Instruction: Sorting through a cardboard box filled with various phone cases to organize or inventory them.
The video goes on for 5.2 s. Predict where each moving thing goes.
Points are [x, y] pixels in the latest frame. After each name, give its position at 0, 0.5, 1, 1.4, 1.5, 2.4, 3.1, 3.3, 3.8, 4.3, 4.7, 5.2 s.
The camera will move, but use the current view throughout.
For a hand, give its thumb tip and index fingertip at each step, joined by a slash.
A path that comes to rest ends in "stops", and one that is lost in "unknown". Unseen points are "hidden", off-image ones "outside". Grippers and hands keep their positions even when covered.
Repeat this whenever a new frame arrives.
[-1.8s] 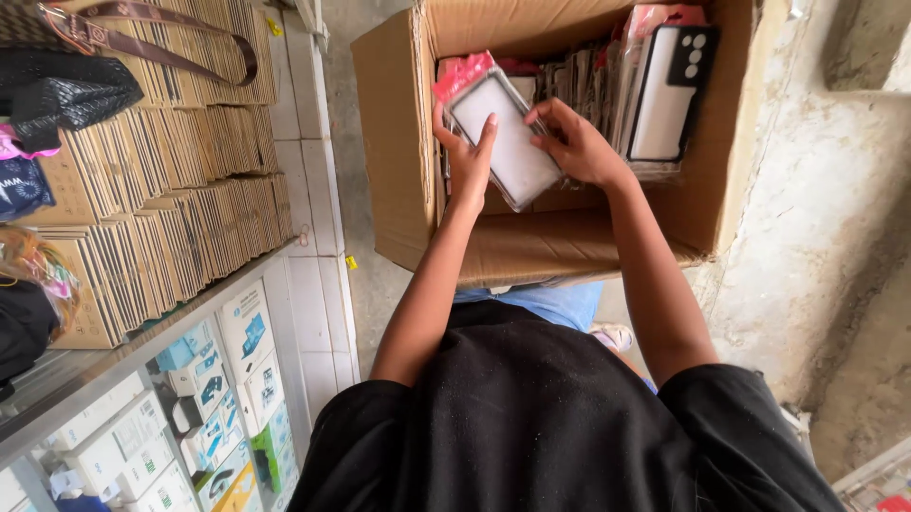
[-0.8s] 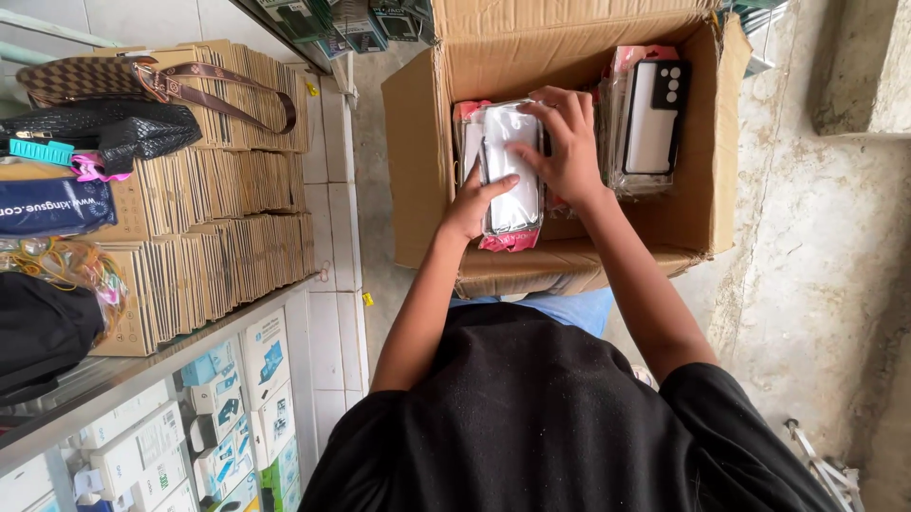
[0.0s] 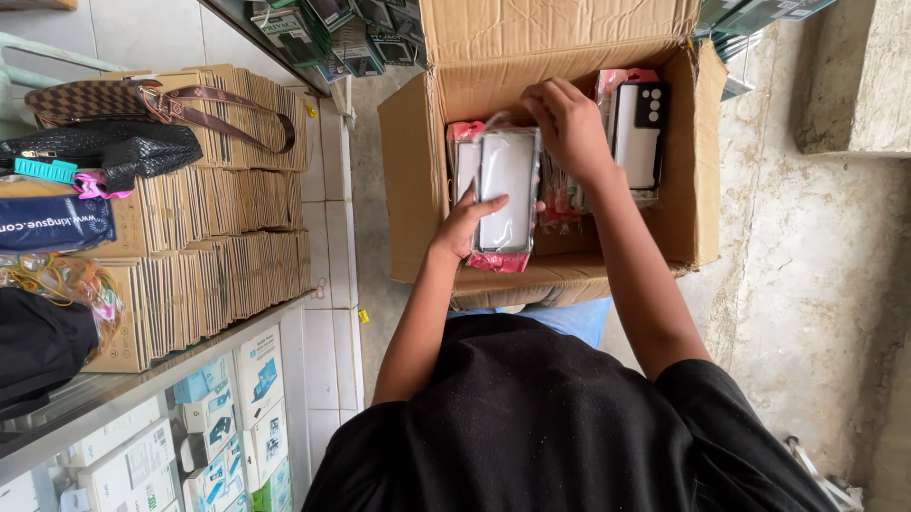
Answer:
black-edged clear phone case: [507, 189] [513, 196] [499, 193] [497, 195] [492, 189] [503, 190] [489, 183] [503, 191] [508, 189] [520, 65] [524, 50] [551, 89]
clear plastic sleeve with pink header: [505, 196] [511, 198] [499, 197] [497, 200] [493, 195] [502, 194] [490, 192] [502, 201] [507, 199] [502, 88] [482, 24] [501, 22]
left hand: [508, 198]/[511, 164] [510, 210]/[509, 177] [505, 204]/[517, 168] [503, 201]/[516, 170] [498, 197]/[515, 169] [506, 194]/[522, 166] [482, 173]/[509, 163] [501, 185]/[525, 174] [511, 188]/[529, 169] [429, 122]/[432, 111] [370, 101]/[428, 35] [438, 12]/outside
right hand: [528, 101]/[529, 96] [533, 117]/[533, 108] [519, 137]/[509, 122] [515, 136]/[500, 132] [512, 131]/[493, 122] [515, 140]/[508, 128] [515, 136]/[507, 130] [515, 130]/[511, 122] [523, 137]/[523, 122] [573, 24]/[582, 16] [579, 96]/[566, 97] [590, 146]/[589, 159]

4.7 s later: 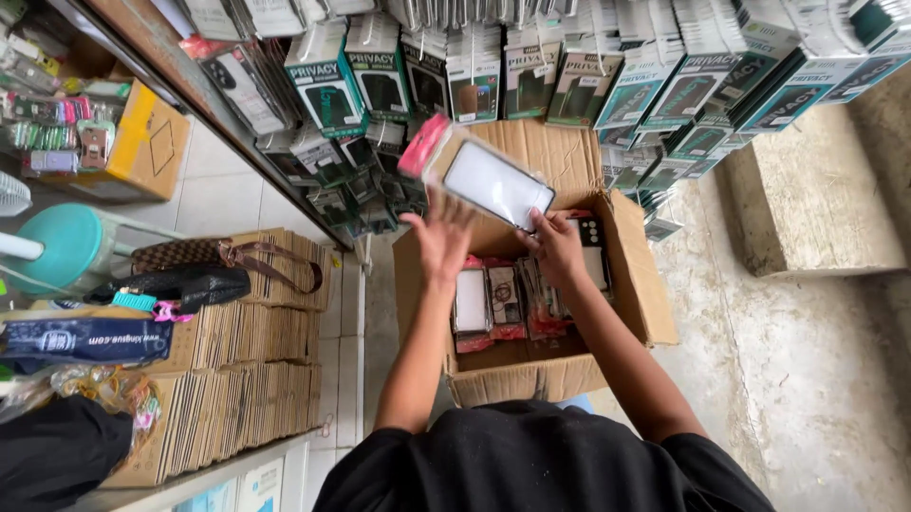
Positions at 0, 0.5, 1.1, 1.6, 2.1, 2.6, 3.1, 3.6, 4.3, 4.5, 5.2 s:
black-edged clear phone case: [498, 185] [519, 208] [590, 181] [543, 196] [557, 193] [548, 202] [514, 215] [593, 241] [555, 261] [545, 259] [504, 233]
clear plastic sleeve with pink header: [470, 171] [485, 169] [555, 180] [554, 205] [563, 212] [555, 224] [529, 231] [607, 254] [585, 242] [585, 242] hidden
white rectangular paper sheet: hidden hidden hidden hidden hidden [556, 208] [592, 192] [657, 228] [593, 235] [581, 235] [599, 237]
white phone-shaped insert card: hidden hidden hidden hidden hidden hidden [514, 215] [593, 241] [555, 261] [545, 259] [504, 233]
left hand: [401, 214]/[438, 178] [443, 166]/[460, 145] [552, 181]/[522, 153] [528, 203]/[532, 215] [547, 209]/[552, 209] [539, 218]/[538, 213] [502, 210]/[503, 226] [581, 232]/[581, 248] [543, 252]/[551, 252] [532, 253]/[539, 254] [498, 232]/[499, 234]
right hand: [537, 209]/[530, 211] [552, 243]/[554, 252] [599, 230]/[631, 186] [568, 228]/[587, 191] [555, 227]/[575, 192] [559, 223]/[563, 212] [601, 204]/[606, 173] [668, 243]/[659, 225] [602, 266]/[596, 239] [581, 257]/[583, 235] [507, 256]/[514, 188]

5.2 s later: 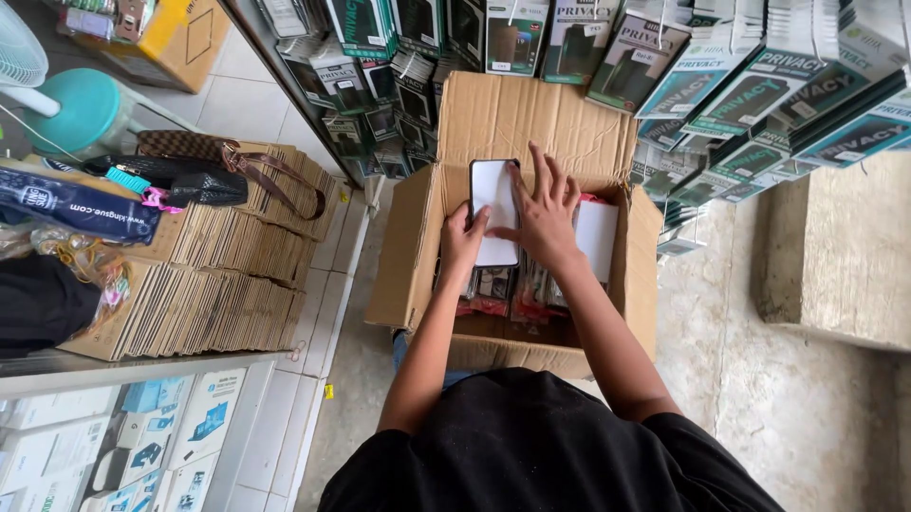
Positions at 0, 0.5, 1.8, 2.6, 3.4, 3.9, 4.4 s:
black-edged clear phone case: [494, 212] [497, 197] [533, 238] [580, 234] [588, 266] stops
white phone-shaped insert card: [494, 212] [504, 209] [610, 239] hidden [584, 279] stops
black-edged clear phone case: [465, 269] [465, 269] [465, 269] [465, 269] [465, 269] [462, 289] [460, 274]
clear plastic sleeve with pink header: [466, 263] [466, 263] [466, 263] [466, 263] [466, 263] [462, 284] [458, 268]
left hand: [487, 210]/[489, 212] [481, 198]/[489, 198] [528, 236]/[531, 208] [568, 245]/[551, 205] [495, 283]/[486, 269] [453, 304]/[448, 303] [440, 292]/[438, 284]
right hand: [489, 235]/[511, 165] [503, 216]/[508, 181] [623, 241]/[617, 214] [575, 277]/[583, 241] [497, 278]/[501, 246] [471, 295]/[486, 295] [472, 275]/[480, 271]

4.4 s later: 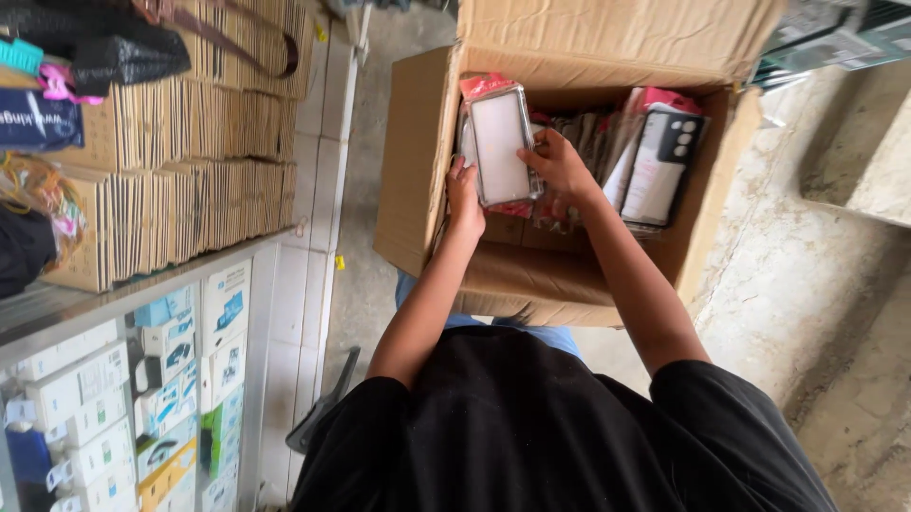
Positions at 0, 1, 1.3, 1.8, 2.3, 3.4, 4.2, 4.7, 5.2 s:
black-edged clear phone case: [501, 146] [840, 89] [826, 93] [658, 97] [631, 174] [663, 173] [636, 197] [645, 221] [701, 253]
clear plastic sleeve with pink header: [500, 139] [830, 36] [818, 43] [674, 93] [642, 168] [664, 172] [619, 166] [567, 126] [517, 117]
left hand: [472, 166]/[466, 152] [773, 59]/[842, 12] [750, 76]/[831, 0] [601, 52]/[684, 39] [595, 136]/[661, 128] [613, 131]/[702, 93] [591, 175]/[660, 81] [509, 52]/[520, 6] [513, 73]/[519, 27]
right hand: [519, 151]/[528, 142] [765, 152]/[779, 135] [769, 155]/[780, 150] [681, 233]/[696, 224] [587, 262]/[589, 254] [652, 284]/[647, 272] [657, 222]/[649, 217] [681, 245]/[678, 245] [705, 260]/[701, 245]

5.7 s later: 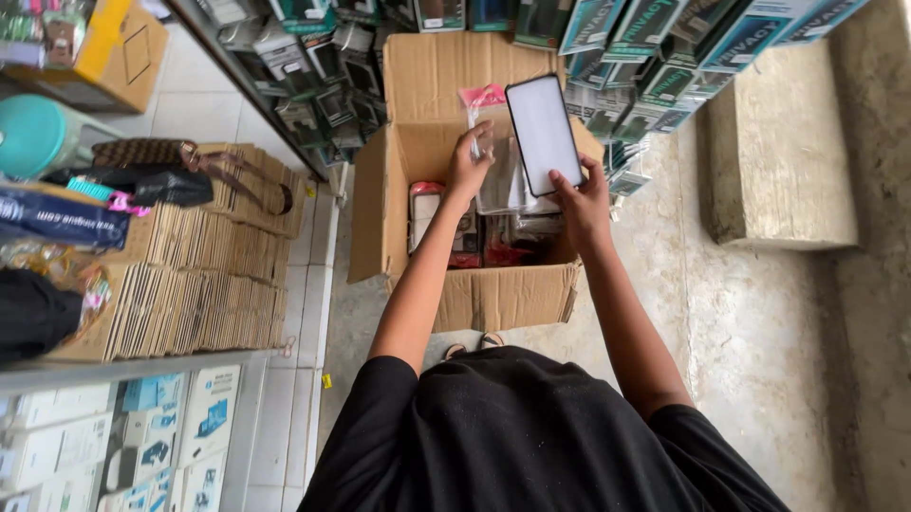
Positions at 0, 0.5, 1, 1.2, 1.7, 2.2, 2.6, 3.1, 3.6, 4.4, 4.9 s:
black-edged clear phone case: [544, 135] [578, 168] [574, 166] [555, 145] [467, 155] [451, 168] [457, 173] [476, 192] [449, 192] [455, 192] [509, 199]
clear plastic sleeve with pink header: [494, 151] [535, 178] [539, 166] [537, 162] [531, 153] stops
white rectangular paper sheet: hidden hidden hidden hidden [466, 155] [453, 167] [457, 172] [476, 192] [449, 193] [510, 183] [520, 185]
white phone-shaped insert card: hidden hidden hidden hidden hidden hidden hidden hidden hidden [455, 194] [485, 190]
left hand: [492, 149]/[489, 121] [538, 174]/[538, 148] [533, 166]/[541, 140] [522, 131]/[531, 122] [446, 152]/[447, 133] [442, 172]/[435, 148] [442, 175]/[446, 153] [460, 185]/[464, 166] [432, 188]/[432, 169] [446, 188]/[433, 159] [512, 176]/[514, 183]
right hand: [554, 170]/[567, 156] [591, 194]/[599, 173] [578, 194]/[590, 168] [567, 175]/[582, 142] [477, 191]/[495, 151] [452, 198]/[469, 159] [453, 198]/[468, 171] [472, 198]/[492, 138] [450, 197]/[444, 146] [516, 144]/[521, 129] [525, 185]/[523, 168]

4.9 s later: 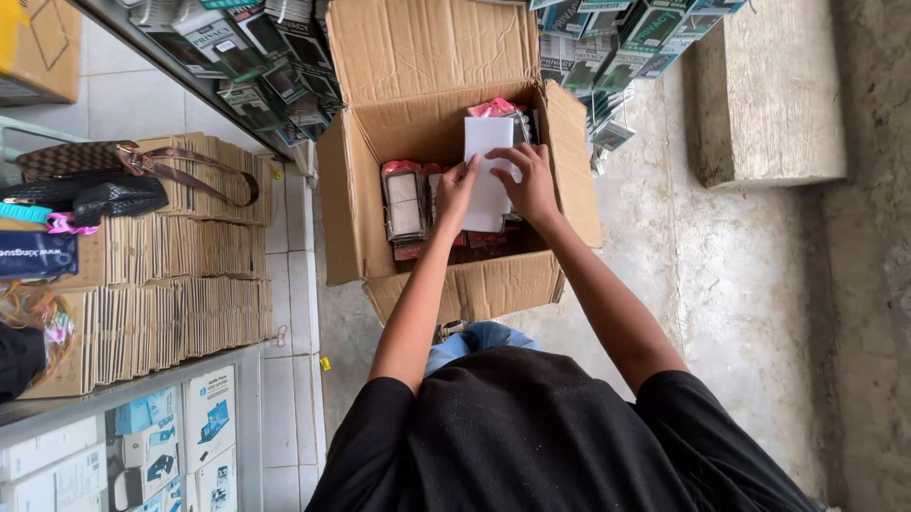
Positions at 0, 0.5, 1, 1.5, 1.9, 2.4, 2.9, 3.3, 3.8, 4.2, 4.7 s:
black-edged clear phone case: [478, 182] [478, 164] [489, 165] [448, 185] [408, 197] [401, 207] [419, 182] [456, 160] [498, 141] [501, 138] [507, 131]
white rectangular paper sheet: [487, 171] [513, 159] [516, 159] [518, 132] stops
white phone-shaped insert card: [452, 174] [478, 164] [489, 165] [448, 185] [409, 200] [412, 203] [409, 181] [424, 167] [478, 158] [479, 148] [483, 135]
left hand: [478, 159]/[483, 163] [471, 157]/[477, 143] [484, 158]/[490, 141] [439, 179]/[412, 135] [405, 187]/[364, 158] [405, 191]/[378, 166] [392, 181]/[398, 176] [401, 164]/[411, 164] [462, 156]/[469, 155] [465, 144]/[472, 140] [472, 131]/[472, 128]
right hand: [492, 170]/[487, 153] [527, 141]/[517, 130] [537, 167]/[535, 148] [468, 177]/[461, 148] [411, 227]/[402, 148] [408, 209]/[409, 154] [434, 176]/[430, 173] [466, 163]/[465, 139] [508, 150]/[511, 136] [520, 147]/[512, 131] [518, 137]/[516, 122]

